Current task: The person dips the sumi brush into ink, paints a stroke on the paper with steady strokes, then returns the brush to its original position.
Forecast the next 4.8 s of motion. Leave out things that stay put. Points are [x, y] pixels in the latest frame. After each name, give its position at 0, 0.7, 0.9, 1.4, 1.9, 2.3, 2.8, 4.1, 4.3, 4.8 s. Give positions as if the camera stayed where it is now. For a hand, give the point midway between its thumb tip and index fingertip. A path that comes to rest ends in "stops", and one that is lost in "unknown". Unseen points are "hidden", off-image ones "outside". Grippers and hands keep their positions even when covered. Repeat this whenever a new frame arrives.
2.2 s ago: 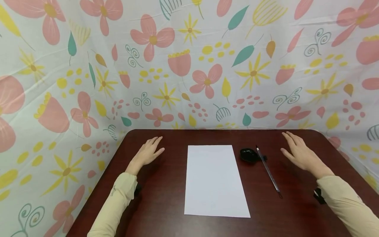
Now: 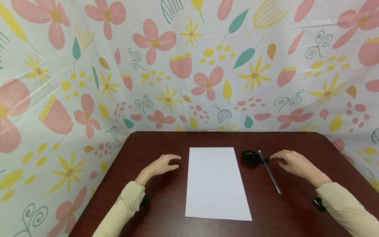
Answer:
left hand: [186, 162] [191, 169] [193, 171] [196, 173] [198, 175] [198, 177] unknown
right hand: [281, 161] [278, 164] [278, 165] [277, 167] [275, 169] [274, 171] stops

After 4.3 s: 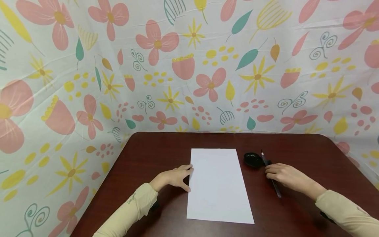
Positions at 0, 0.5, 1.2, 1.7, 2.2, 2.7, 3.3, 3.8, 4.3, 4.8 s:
slender sumi brush: [271, 173] [269, 173] [265, 169] [263, 166] [261, 162] [258, 159] [257, 153] [261, 147] [265, 141] [265, 140]
right hand: [276, 176] [274, 175] [271, 172] [270, 167] [266, 163] [262, 161] [261, 155] [265, 147] [269, 144] [268, 144]

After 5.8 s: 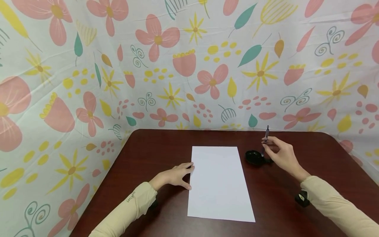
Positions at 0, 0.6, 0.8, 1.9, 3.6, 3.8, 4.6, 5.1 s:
slender sumi brush: [265, 141] [266, 139] [267, 138] [264, 133] [250, 132] [249, 131] [242, 132] [238, 132]
right hand: [269, 143] [271, 140] [271, 138] [267, 135] [254, 133] [253, 133] [246, 133] [243, 134]

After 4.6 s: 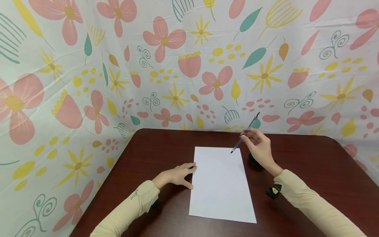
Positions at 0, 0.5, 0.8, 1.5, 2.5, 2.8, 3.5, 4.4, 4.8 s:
slender sumi brush: [245, 133] [241, 133] [239, 132] [234, 135] [226, 142] [225, 143] [220, 149] [217, 152] [217, 153]
right hand: [250, 134] [246, 135] [243, 134] [238, 137] [230, 144] [228, 146] [224, 150] [220, 154] [221, 155]

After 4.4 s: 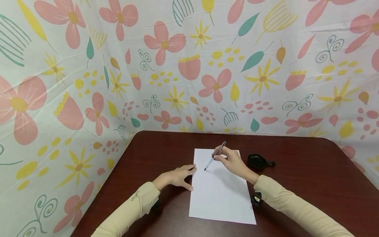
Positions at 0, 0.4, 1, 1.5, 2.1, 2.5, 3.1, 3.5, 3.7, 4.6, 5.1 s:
slender sumi brush: [216, 153] [216, 154] [218, 153] [222, 151] [226, 151] [228, 151] [229, 151] [229, 151] [230, 151] [234, 147] [239, 143]
right hand: [220, 156] [220, 156] [221, 155] [225, 154] [230, 154] [231, 154] [232, 154] [233, 154] [233, 154] [238, 149] [243, 145]

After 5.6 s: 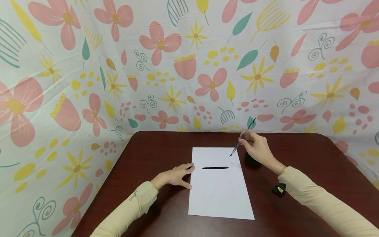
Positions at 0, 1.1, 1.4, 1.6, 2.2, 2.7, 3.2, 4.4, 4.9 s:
slender sumi brush: [243, 137] [256, 137] [260, 136] [262, 137] [264, 138] [263, 140] [263, 141] [259, 153] [260, 155]
right hand: [246, 138] [259, 138] [262, 138] [265, 138] [267, 139] [267, 141] [268, 143] [265, 153] [266, 157]

